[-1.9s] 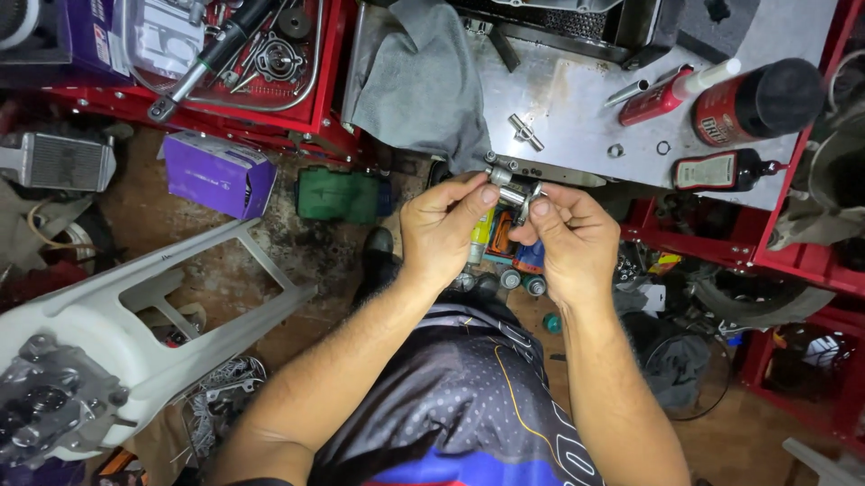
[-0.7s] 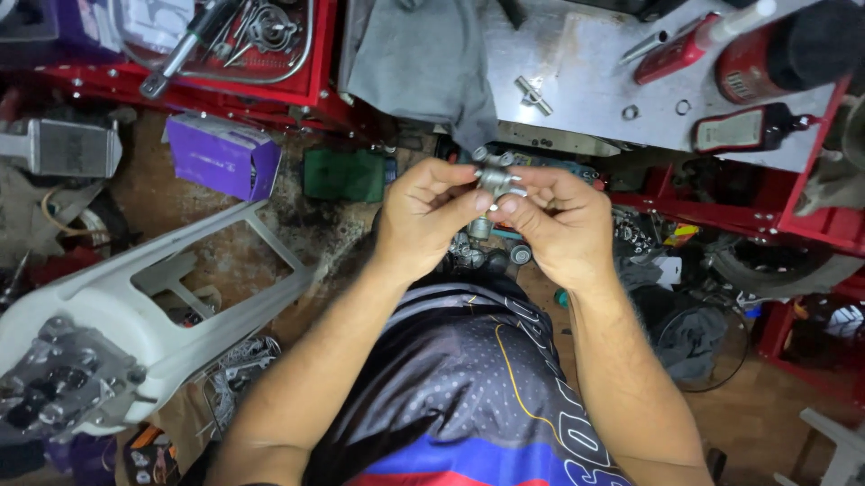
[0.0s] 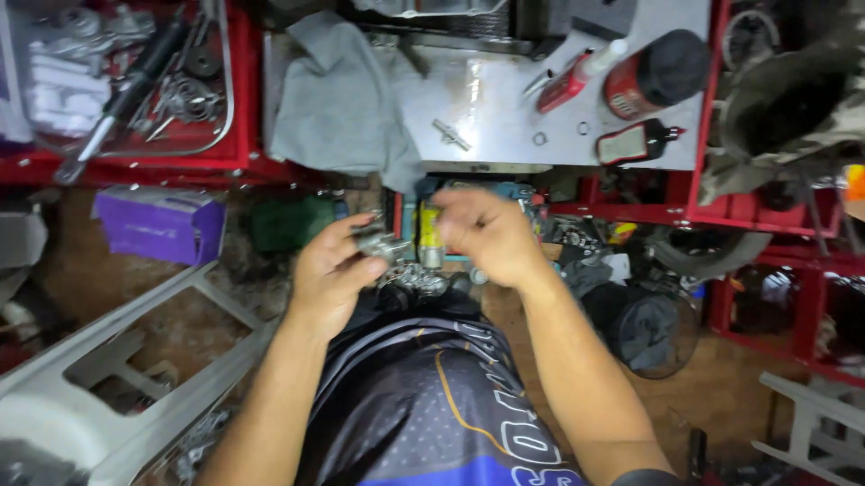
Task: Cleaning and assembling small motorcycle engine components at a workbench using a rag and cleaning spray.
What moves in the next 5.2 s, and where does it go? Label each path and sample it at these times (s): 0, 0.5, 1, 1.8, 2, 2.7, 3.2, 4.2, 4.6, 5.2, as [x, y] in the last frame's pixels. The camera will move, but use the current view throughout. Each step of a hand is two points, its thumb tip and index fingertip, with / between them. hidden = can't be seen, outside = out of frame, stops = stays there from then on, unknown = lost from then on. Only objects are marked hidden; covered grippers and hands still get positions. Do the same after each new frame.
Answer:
metal rocker arm assembly: [378, 244] [364, 245] [369, 237] [397, 229] [400, 236] [399, 250] [384, 251] [353, 244] [341, 249] [315, 254]
steel shaft pin: [451, 135] [451, 135] [451, 135] [451, 135] [451, 135] [451, 135] [451, 135] [449, 132] [444, 134] [378, 130]
thin metal washer: [584, 128] [584, 128] [591, 131] [410, 229] [413, 238] hidden hidden hidden hidden hidden
left hand: [384, 267]/[369, 219] [368, 262]/[350, 218] [374, 258]/[358, 210] [403, 253]/[384, 208] [404, 259]/[387, 210] [389, 260]/[379, 213] [370, 261]/[360, 216] [340, 255]/[331, 211] [329, 262]/[318, 217] [301, 267]/[291, 223]
right hand: [445, 224]/[448, 194] [588, 129]/[596, 122] [580, 134]/[586, 130] [420, 238]/[423, 233] [417, 247]/[424, 227] [402, 277]/[414, 240] [535, 151]/[549, 132] [450, 154]/[455, 130] [451, 145]/[457, 135] [388, 124]/[390, 124]

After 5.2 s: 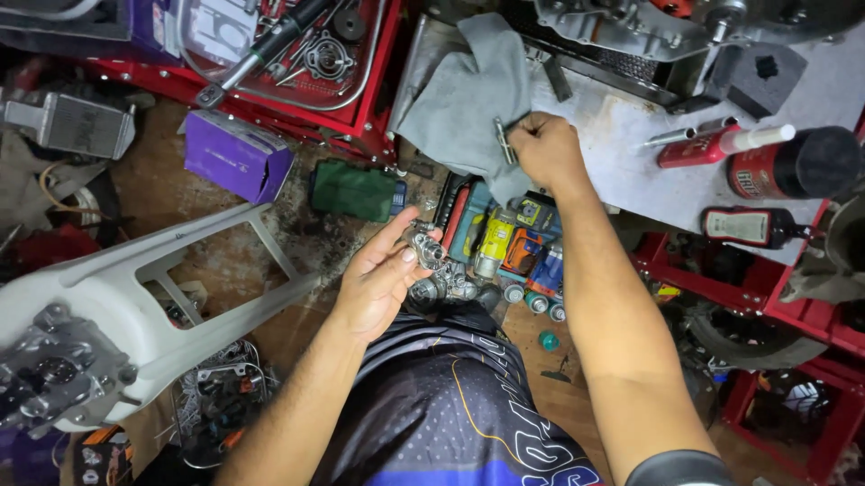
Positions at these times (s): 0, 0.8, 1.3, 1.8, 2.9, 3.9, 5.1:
metal rocker arm assembly: [426, 246] [417, 248] [419, 253] [421, 250] [527, 302] [499, 301] [496, 308]
steel shaft pin: [504, 140] [503, 125] [510, 119] hidden [528, 153] stops
small metal retainer clip: hidden hidden [478, 142] [475, 142] [607, 356] [553, 336] [564, 363]
left hand: [413, 255]/[410, 210] [404, 259]/[402, 214] [406, 263]/[404, 218] [409, 260]/[406, 216] [516, 309]/[525, 261] [526, 322]/[516, 277] [519, 323]/[515, 290]
right hand: [515, 137]/[514, 137] [506, 155]/[509, 145] [496, 142]/[499, 133] [478, 153]/[485, 132] [571, 337]/[574, 316] [518, 329]/[532, 309] [534, 334]/[546, 320]

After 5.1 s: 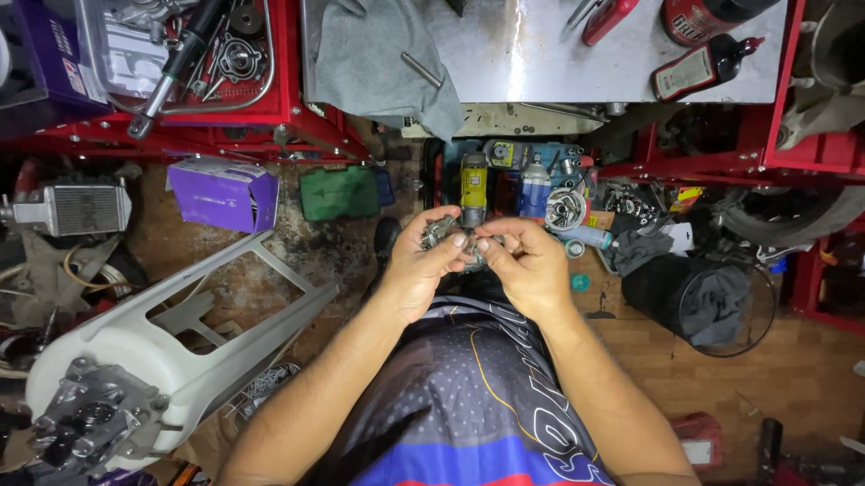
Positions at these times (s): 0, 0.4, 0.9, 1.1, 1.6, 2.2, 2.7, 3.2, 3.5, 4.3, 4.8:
metal rocker arm assembly: [441, 232] [441, 228] [455, 227] [455, 226] [450, 232] [453, 232] [456, 228] [471, 226] [478, 224] [470, 228] [463, 227]
left hand: [464, 239]/[457, 211] [467, 236]/[459, 208] [474, 235]/[470, 210] [475, 235]/[471, 210] [478, 241]/[469, 211] [481, 240]/[470, 213] [474, 229]/[467, 207] [459, 239]/[464, 193] [477, 243]/[465, 189] [488, 263]/[470, 200] [473, 261]/[452, 197]
right hand: [482, 244]/[488, 227] [499, 236]/[498, 210] [495, 240]/[513, 235] [492, 245]/[511, 247] [494, 251]/[506, 239] [480, 253]/[494, 225] [482, 245]/[484, 228] [486, 253]/[494, 230] [487, 248]/[498, 227] [484, 247]/[472, 239] [477, 251]/[486, 222]

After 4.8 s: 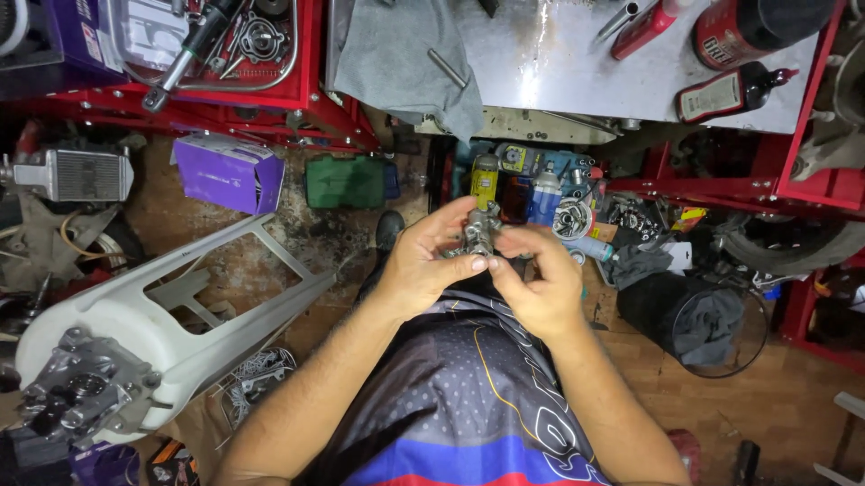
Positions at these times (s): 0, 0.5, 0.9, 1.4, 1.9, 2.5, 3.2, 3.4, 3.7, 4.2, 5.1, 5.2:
metal rocker arm assembly: [481, 232] [492, 239] [493, 238] [490, 258] [487, 294] [483, 301] [464, 284] [464, 285] [466, 288] [467, 303] stops
left hand: [488, 267]/[471, 201] [491, 277]/[483, 209] [492, 275]/[485, 209] [481, 287]/[486, 229] [477, 318]/[478, 270] [471, 327]/[473, 271] [448, 323]/[454, 250] [450, 326]/[455, 255] [452, 328]/[458, 256] [447, 338]/[457, 270] [452, 334]/[463, 271] [453, 334]/[463, 270]
right hand: [494, 258]/[506, 230] [499, 271]/[511, 221] [497, 271]/[518, 220] [498, 290]/[527, 226] [497, 317]/[529, 260] [487, 327]/[524, 276] [484, 310]/[486, 306] [486, 308]/[484, 306] [489, 313]/[488, 313] [490, 325]/[488, 325] [491, 313]/[494, 325] [491, 314]/[494, 325]

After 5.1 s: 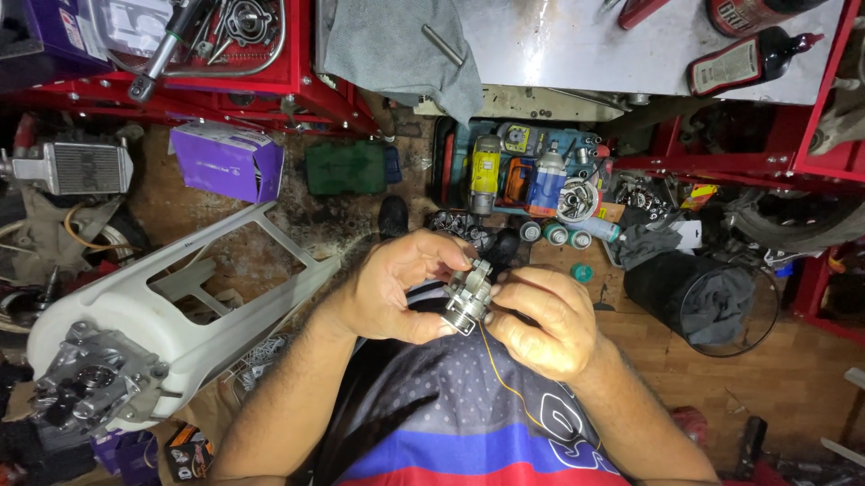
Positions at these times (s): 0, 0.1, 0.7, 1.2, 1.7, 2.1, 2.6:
metal rocker arm assembly: [468, 297] [467, 297] [471, 287] [482, 277] [493, 278] [499, 298] [506, 282]
left hand: [449, 331]/[459, 266] [449, 331]/[459, 265] [455, 326]/[464, 259] [475, 318]/[474, 246] [480, 317]/[473, 255] [488, 326]/[484, 274] [493, 317]/[496, 255]
right hand: [488, 310]/[492, 321] [488, 311]/[491, 321] [493, 307]/[492, 307] [493, 305]/[500, 300] [502, 314]/[507, 289] [503, 336]/[520, 280] [504, 322]/[530, 270]

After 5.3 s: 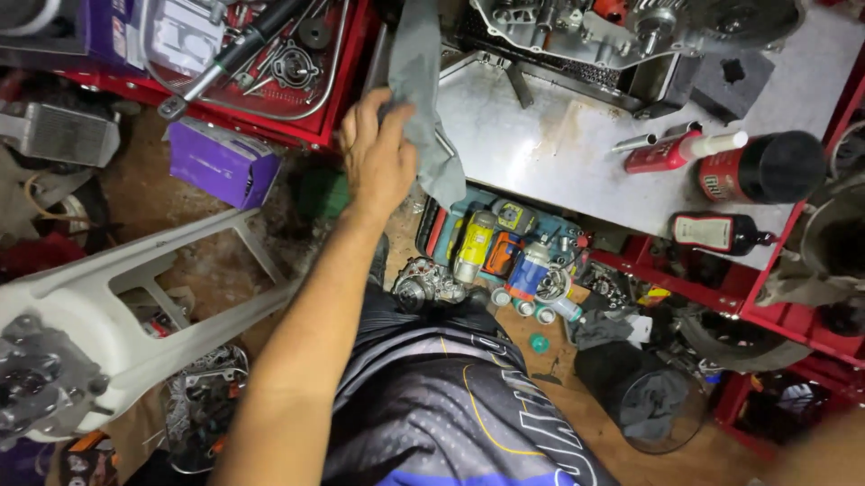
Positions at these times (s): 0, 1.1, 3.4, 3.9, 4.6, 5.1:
steel shaft pin: [443, 140] hidden [355, 263] [302, 294] [337, 334] [368, 370]
grey rag: [422, 101] [420, 93] [402, 243] [352, 274] [358, 280] [359, 293]
left hand: [405, 140]/[408, 109] [459, 151]/[459, 148] [366, 269]/[368, 253] [319, 298]/[319, 284] [367, 308]/[364, 293] [375, 368]/[384, 349]
right hand: [834, 268]/outside [545, 253]/[564, 232] unknown

